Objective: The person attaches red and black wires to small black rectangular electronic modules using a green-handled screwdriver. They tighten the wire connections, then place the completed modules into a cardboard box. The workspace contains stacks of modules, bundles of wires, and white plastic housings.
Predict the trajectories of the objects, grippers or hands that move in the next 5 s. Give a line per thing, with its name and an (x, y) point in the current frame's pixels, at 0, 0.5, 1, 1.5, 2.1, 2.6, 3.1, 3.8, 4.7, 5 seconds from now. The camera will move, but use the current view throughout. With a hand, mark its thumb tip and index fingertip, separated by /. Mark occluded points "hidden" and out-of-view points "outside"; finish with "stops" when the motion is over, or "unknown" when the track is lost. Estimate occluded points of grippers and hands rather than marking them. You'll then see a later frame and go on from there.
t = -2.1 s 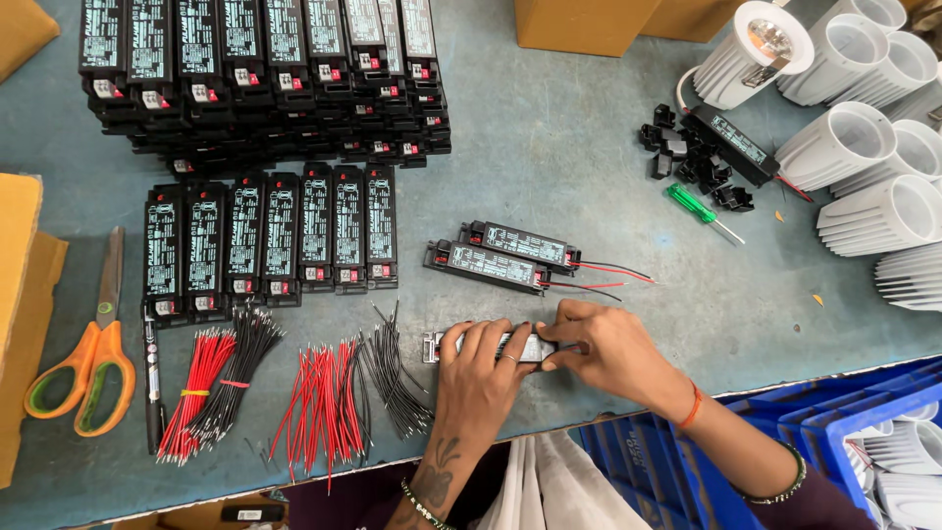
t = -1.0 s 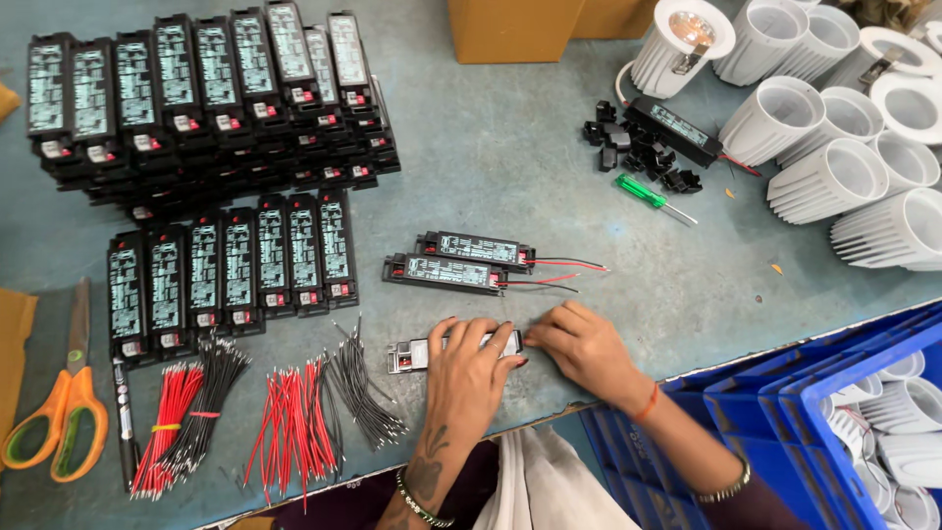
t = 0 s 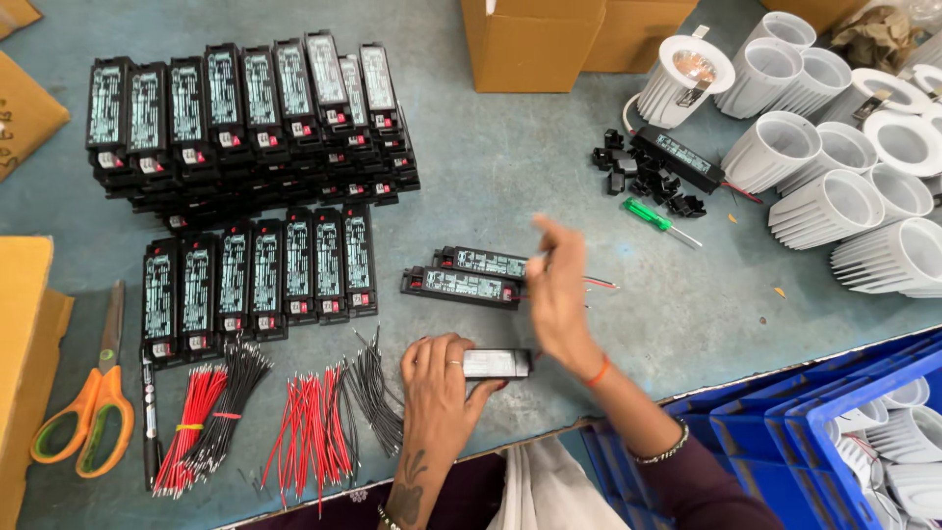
black module with red and black leads: (462, 287) (462, 287) (462, 287) (467, 305) (470, 316) (464, 316) (468, 317) (503, 325) (503, 335) (499, 352)
small black end cap: hidden hidden hidden hidden (518, 306) (512, 306) (516, 310) (520, 312) (520, 330) (519, 336)
left hand: (502, 381)/(469, 344) (502, 379)/(471, 343) (482, 330)/(470, 294) (478, 331)/(466, 289) (489, 330)/(479, 296) (489, 329)/(478, 296) (492, 329)/(481, 294) (522, 337)/(495, 300) (500, 368)/(485, 315) (500, 347)/(501, 329)
right hand: (527, 265)/(536, 222) (546, 243)/(546, 217) (613, 200)/(611, 173) (618, 196)/(617, 162) (531, 323)/(514, 288) (518, 326)/(504, 292) (517, 323)/(506, 297) (535, 311)/(528, 291) (504, 354)/(500, 307) (498, 365)/(492, 325)

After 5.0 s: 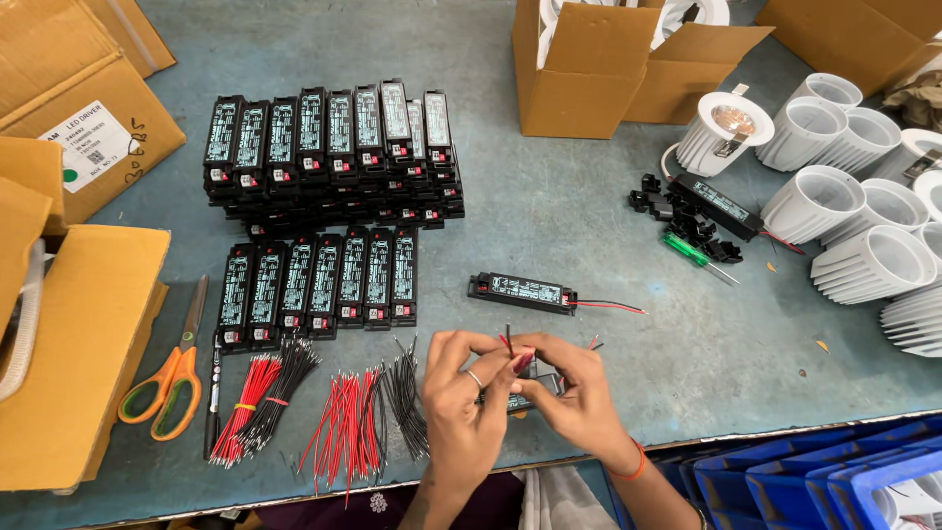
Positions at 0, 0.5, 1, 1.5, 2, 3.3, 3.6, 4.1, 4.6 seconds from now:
black module with red and black leads: (515, 370) (525, 377) (510, 342) (479, 344) stops
black module with red and black leads: (523, 291) (523, 291) (523, 291) (523, 295) (508, 301) (508, 300) (507, 301) (508, 295) (524, 323)
small black end cap: (535, 357) (534, 367) (653, 275) (615, 236) (617, 259) (551, 298) (550, 300) (550, 287) (560, 309)
left hand: (515, 363)/(517, 346) (550, 399)/(536, 327) (497, 370)/(513, 321) (532, 311)/(539, 276) (509, 312)/(521, 285) (514, 310)/(517, 283) (515, 311)/(517, 283) (523, 302)/(518, 277) (527, 342)/(520, 300)
right hand: (514, 384)/(511, 345) (522, 385)/(524, 349) (630, 263)/(620, 255) (616, 239)/(613, 227) (641, 271)/(635, 244) (548, 311)/(541, 284) (549, 313)/(546, 286) (555, 313)/(562, 279) (582, 297)/(582, 289)

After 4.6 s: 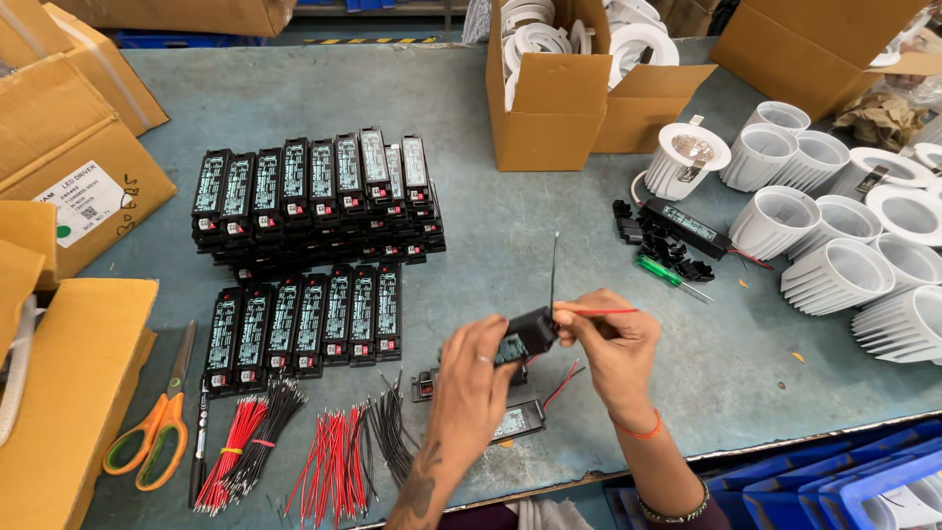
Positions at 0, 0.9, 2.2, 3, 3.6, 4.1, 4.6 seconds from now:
black module with red and black leads: (505, 423) (505, 423) (505, 423) (470, 408) (280, 467) outside outside
black module with red and black leads: (437, 383) (437, 383) (485, 372) (465, 379) (286, 507) outside outside
black module with red and black leads: (508, 344) (502, 383) (500, 395) (499, 320) (328, 465) outside outside
small black end cap: (540, 328) (524, 373) (537, 388) hidden hidden hidden hidden
left hand: (511, 363)/(500, 321) (520, 402)/(485, 368) (494, 418)/(491, 377) (547, 335)/(533, 305) outside outside outside
right hand: (559, 314)/(558, 307) (521, 393)/(512, 353) (578, 407)/(540, 338) (566, 332)/(551, 309) (527, 341)/(530, 268) unknown

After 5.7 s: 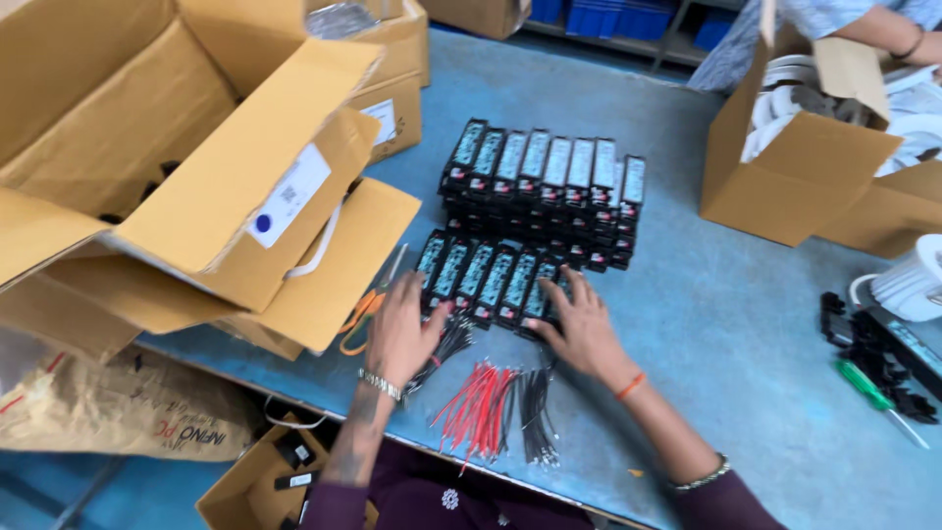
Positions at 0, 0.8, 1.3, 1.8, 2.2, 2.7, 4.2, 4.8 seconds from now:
row of seven black modules: (487, 283) (480, 295) (476, 294) (520, 295) (613, 321) (647, 334) (616, 329) (616, 329)
bunch of loose red wires: (478, 408) (478, 408) (478, 408) (478, 408) (478, 408) (478, 408) (447, 395) (451, 408)
left hand: (442, 308)/(417, 275) (442, 299)/(411, 297) (427, 295)/(428, 282) (482, 308)/(472, 297) (549, 338)/(535, 324) (569, 330)/(551, 301) (456, 425)/(446, 401) (527, 422)/(523, 382)
right hand: (529, 323)/(544, 278) (535, 333)/(558, 280) (531, 334)/(563, 285) (578, 340)/(603, 291) (663, 360)/(693, 313) (692, 367)/(718, 327) (652, 357)/(654, 344) (578, 410)/(570, 400)

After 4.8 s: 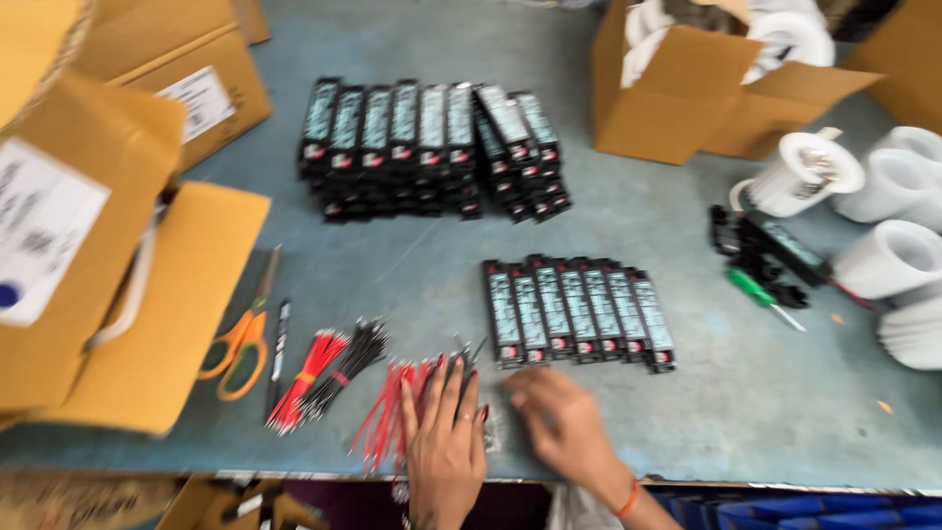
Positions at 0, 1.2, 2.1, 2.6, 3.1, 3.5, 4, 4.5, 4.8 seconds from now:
row of seven black modules: (577, 312) (571, 329) (553, 329) stops
green-handled screwdriver: (760, 294) (760, 294) (739, 274) (741, 274) (712, 289) (698, 300) (673, 317) (616, 379) (657, 340)
bunch of loose red wires: (395, 409) (403, 385) (381, 404) (379, 416) (379, 416) (388, 404) (359, 369) (344, 390) (344, 390)
bunch of loose black wires: (474, 390) hidden (441, 401) (441, 401) (441, 401) (441, 401) (441, 401) (440, 377) (415, 372)
banded bundle of red wires: (306, 378) (306, 378) (306, 378) (297, 345) (276, 367) stops
banded bundle of black wires: (344, 371) (344, 371) (344, 371) (332, 332) (311, 349) stops
left hand: (480, 414)/(471, 372) (508, 335)/(474, 279) (391, 414)/(358, 389) (318, 370)/(305, 346) (443, 413)/(375, 375) (400, 419)/(356, 384) (354, 406)/(346, 369) (466, 399)/(428, 376) (419, 396)/(406, 383)
right hand: (531, 392)/(522, 383) (643, 340)/(649, 312) (738, 288)/(751, 283) (746, 286)/(753, 282) (725, 314)/(728, 311) (713, 332)/(716, 328) (683, 333)/(689, 333) (623, 390)/(624, 372) (664, 355)/(668, 344)

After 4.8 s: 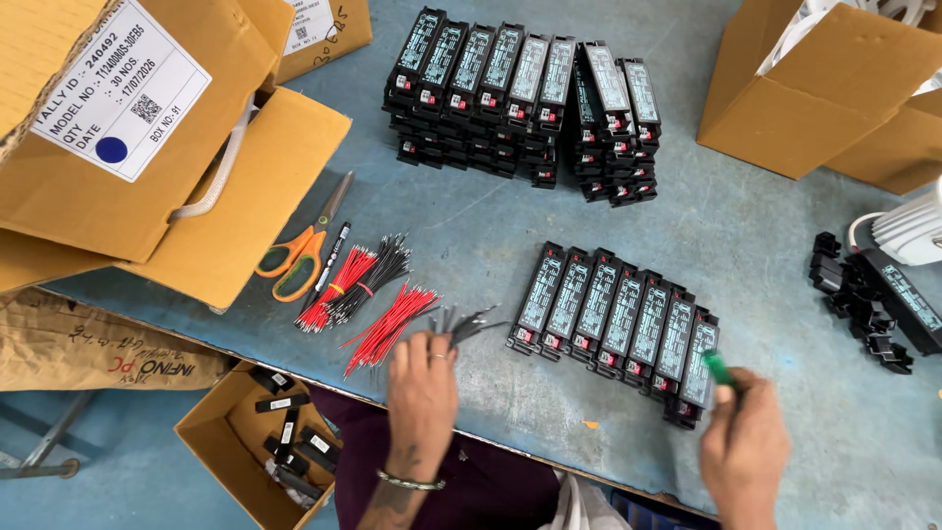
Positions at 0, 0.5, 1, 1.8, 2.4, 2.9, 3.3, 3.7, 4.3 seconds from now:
row of seven black modules: (614, 324) (613, 321) (579, 320) stops
green-handled screwdriver: (720, 371) (715, 343) (682, 354) (703, 372) (550, 388) (581, 384) (546, 389) (579, 397) (618, 419)
bunch of loose black wires: (459, 330) (449, 331) (449, 326) (416, 362) stops
few black wires: hidden hidden hidden (492, 362) (495, 334) (495, 351) (525, 376) (537, 410) (560, 419)
left hand: (457, 354)/(448, 338) (445, 354)/(433, 333) (442, 336)/(433, 327) (490, 324)/(504, 314) (491, 310)/(501, 300) (484, 324)/(495, 312) (520, 347)/(530, 334) (536, 390)/(551, 378) (558, 402)/(575, 393)
right hand: (724, 389)/(732, 379) (698, 333)/(719, 344) (665, 346)/(688, 357) (666, 349)/(680, 347) (527, 384)/(532, 380) (551, 372)/(556, 371) (536, 376)/(532, 365) (575, 398)/(561, 346) (597, 411)/(590, 371)

